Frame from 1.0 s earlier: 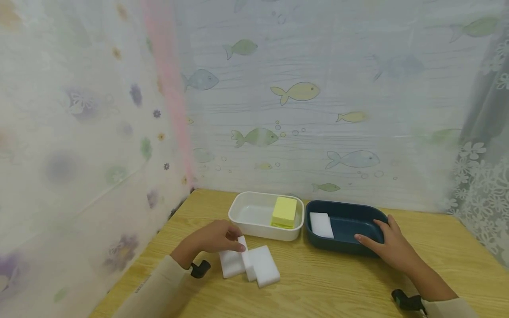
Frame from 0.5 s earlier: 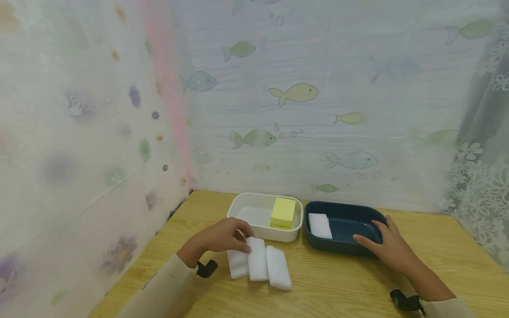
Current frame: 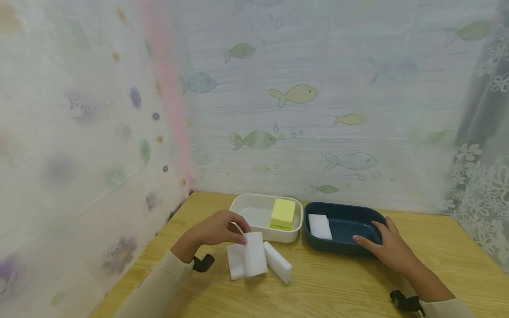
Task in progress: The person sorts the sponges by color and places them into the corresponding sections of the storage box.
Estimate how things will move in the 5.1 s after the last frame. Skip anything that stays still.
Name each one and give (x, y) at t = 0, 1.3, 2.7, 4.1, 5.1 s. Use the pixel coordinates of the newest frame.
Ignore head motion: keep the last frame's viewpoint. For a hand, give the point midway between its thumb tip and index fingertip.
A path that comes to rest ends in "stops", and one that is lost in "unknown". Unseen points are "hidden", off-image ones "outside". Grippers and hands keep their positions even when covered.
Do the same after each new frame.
white sponge: (254, 254) (284, 244) (309, 220) (324, 219) (322, 223)
left hand: (245, 237) (271, 230) (299, 206) (312, 206) (311, 210)

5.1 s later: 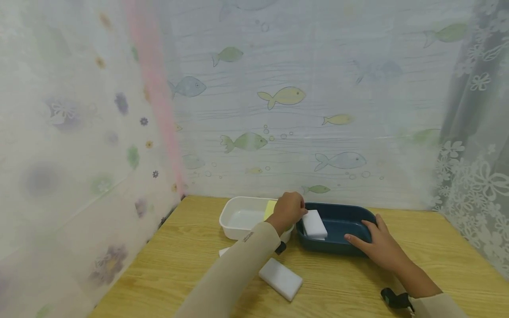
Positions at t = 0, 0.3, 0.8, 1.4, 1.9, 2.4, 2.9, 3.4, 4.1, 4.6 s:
left hand: (303, 211) (304, 211) (298, 208) (285, 217) (277, 239) (273, 262) (272, 264) (274, 262) (269, 270) (266, 275)

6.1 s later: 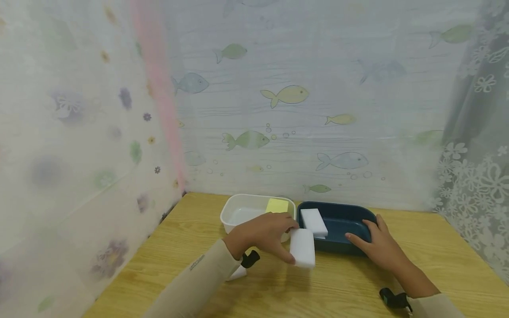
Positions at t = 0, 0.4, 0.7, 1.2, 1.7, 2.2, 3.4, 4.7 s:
white sponge: (302, 247) (310, 232) (316, 225) (321, 218) (329, 212) (335, 209) (335, 226) (334, 229)
left hand: (294, 245) (303, 231) (308, 224) (314, 219) (321, 215) (326, 214) (328, 229) (323, 224)

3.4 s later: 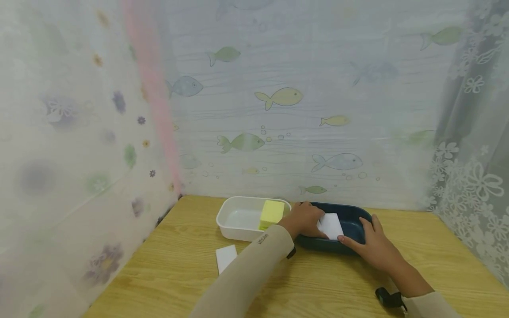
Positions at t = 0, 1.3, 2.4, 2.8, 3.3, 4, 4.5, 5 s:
left hand: (324, 229) (319, 225) (269, 221) (248, 225) (231, 240) (227, 259) (229, 260) (232, 263)

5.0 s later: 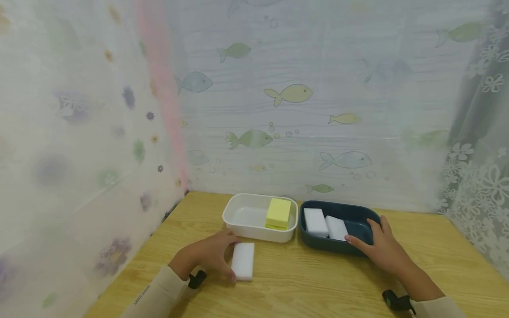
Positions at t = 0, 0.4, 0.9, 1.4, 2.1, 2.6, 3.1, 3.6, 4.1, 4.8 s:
white sponge: (243, 261) (252, 252) (266, 243) (279, 234) (301, 219) (316, 214) (331, 212) (340, 216) (342, 223) (339, 226)
left hand: (238, 260) (246, 251) (259, 242) (272, 232) (293, 219) (310, 214) (323, 213) (332, 218) (334, 227) (333, 229)

